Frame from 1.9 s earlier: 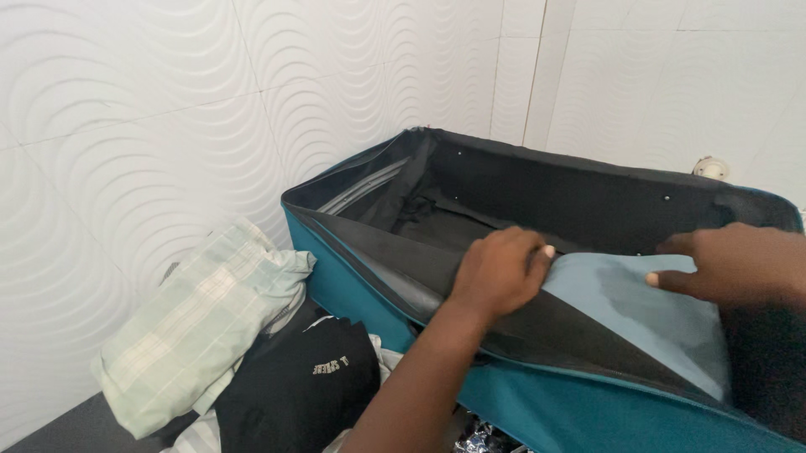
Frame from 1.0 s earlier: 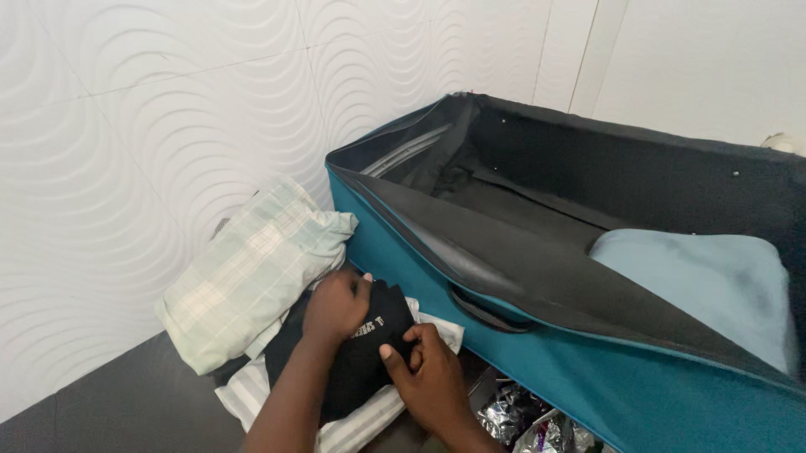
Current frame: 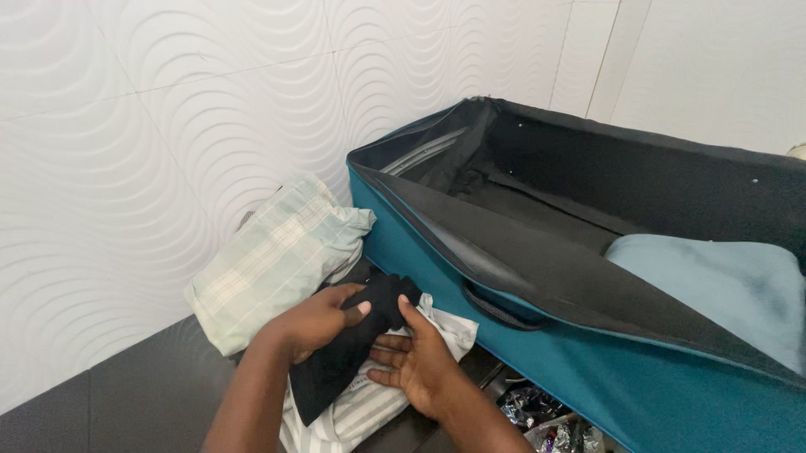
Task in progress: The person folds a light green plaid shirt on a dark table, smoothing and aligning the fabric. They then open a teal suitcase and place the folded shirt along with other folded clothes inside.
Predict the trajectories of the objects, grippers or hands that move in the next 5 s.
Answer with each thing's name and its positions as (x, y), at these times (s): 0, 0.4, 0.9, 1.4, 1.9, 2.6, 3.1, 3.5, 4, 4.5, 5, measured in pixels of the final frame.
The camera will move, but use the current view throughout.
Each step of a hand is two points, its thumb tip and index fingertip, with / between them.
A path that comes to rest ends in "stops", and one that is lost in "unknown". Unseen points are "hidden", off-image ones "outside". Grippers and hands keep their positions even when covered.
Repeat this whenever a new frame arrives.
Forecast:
black T-shirt with small print: (353, 342) (347, 340) (349, 349) (464, 263) (799, 165) (701, 298) (693, 297) stops
grey and white striped shirt: (363, 400) (363, 400) (363, 400) (363, 400) (363, 400) (363, 400) (363, 400) (333, 376) (367, 363) (375, 348) (463, 262)
left hand: (370, 307)/(372, 297) (389, 344)/(384, 303) (376, 337)/(373, 288) (411, 244)/(447, 246) (733, 140)/(655, 151) (631, 263)/(604, 274) (512, 260)/(511, 248) (367, 301)/(363, 300) (376, 307)/(351, 293) (375, 329)/(367, 286) (447, 232)/(433, 204)
right hand: (410, 296)/(392, 320) (394, 296)/(375, 318) (387, 320)/(384, 307) (519, 231)/(508, 203) (793, 155)/outside (722, 288)/(715, 273) (716, 242)/(742, 183) (409, 360)/(438, 353) (397, 357)/(444, 311) (411, 349)/(459, 290) (492, 260)/(532, 219)

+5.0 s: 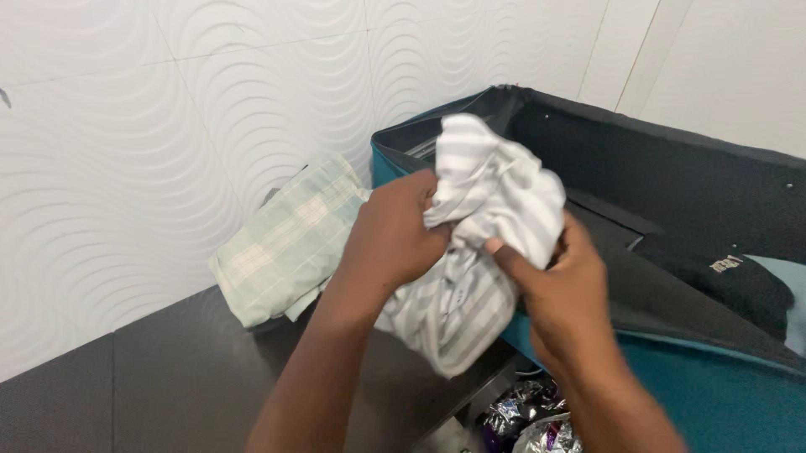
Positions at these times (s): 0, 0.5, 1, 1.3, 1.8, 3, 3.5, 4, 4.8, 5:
grey and white striped shirt: (472, 245) (802, 134) (753, 286) (734, 274) (772, 257) stops
light green plaid shirt: (287, 242) (287, 242) (287, 242) (287, 242) (287, 242) (274, 249) (359, 291) (373, 298) (575, 241) (718, 208)
left hand: (454, 223)/(442, 197) (746, 93)/(675, 98) (696, 298)/(680, 259) (668, 273)/(653, 235) (554, 233)/(556, 210) (290, 285)/(302, 223) (408, 331)/(398, 279) (377, 289)/(349, 232) (531, 239)/(528, 223) (656, 190)/(606, 188)
right hand: (496, 251)/(535, 214) (803, 213)/outside (779, 303)/(783, 275) (754, 278)/(755, 266) (689, 274)/(692, 228) (359, 298)/(342, 308) (441, 276)/(397, 264) (401, 287)/(382, 274) (578, 260)/(588, 256) (737, 233)/(754, 228)

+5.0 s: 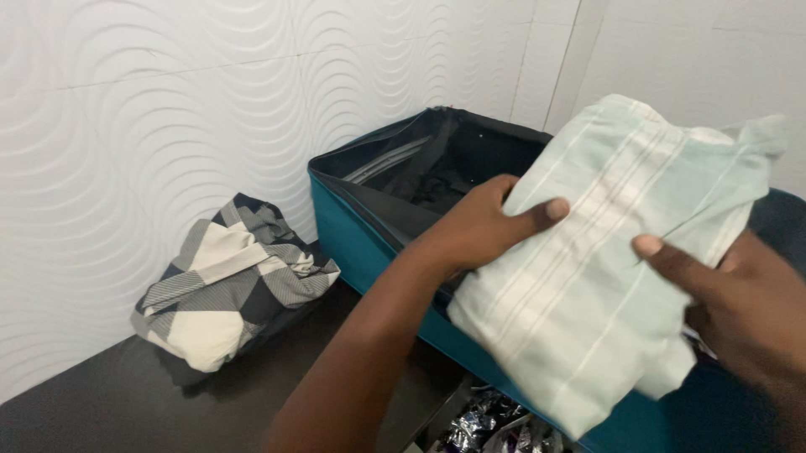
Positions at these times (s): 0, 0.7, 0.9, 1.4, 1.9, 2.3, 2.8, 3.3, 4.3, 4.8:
light green plaid shirt: (611, 252) (640, 246) (647, 245) (658, 261) stops
black and cream checked shirt: (230, 287) (230, 287) (230, 287) (230, 287) (195, 292) (196, 297) (264, 335) (288, 346) (521, 173) (507, 234)
left hand: (567, 211)/(527, 204) (612, 256)/(584, 242) (626, 273)/(576, 259) (576, 254)/(562, 235) (260, 335)/(204, 269) (239, 306)/(214, 270) (334, 359)/(313, 311) (276, 337)/(254, 298) (500, 150)/(455, 106) (486, 237)/(474, 214)
right hand: (647, 246)/(663, 234) (660, 251)/(680, 257) (642, 263)/(691, 257) (668, 255)/(706, 216) (291, 368)/(296, 368) (294, 337)/(303, 351) (335, 325)/(334, 313) (316, 342)/(320, 320) (527, 151)/(558, 131) (527, 235)/(551, 224)

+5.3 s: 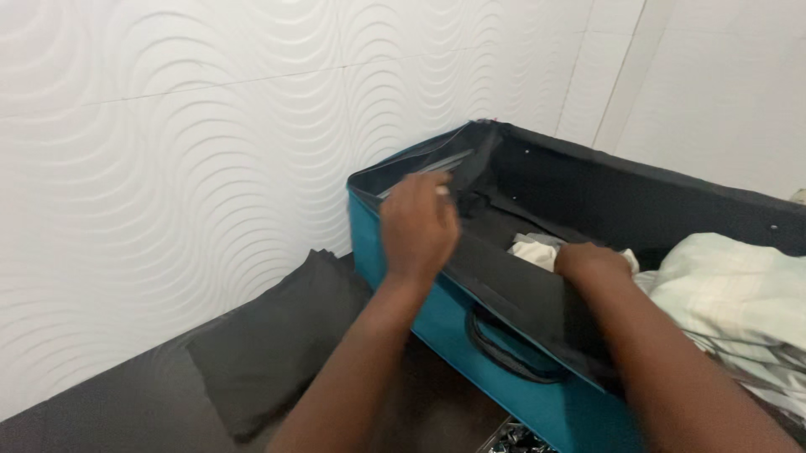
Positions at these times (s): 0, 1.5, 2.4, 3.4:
black and cream checked shirt: (548, 254) (594, 268) stops
dark grey folded garment: (277, 342) (390, 174) (457, 232) hidden
left hand: (442, 199)/(443, 182) (378, 173)/(363, 117) (439, 214)/(431, 207) (154, 439)/(127, 421)
right hand: (564, 275)/(568, 269) (429, 186)/(487, 120) (450, 250)/(472, 242) (214, 339)/(225, 330)

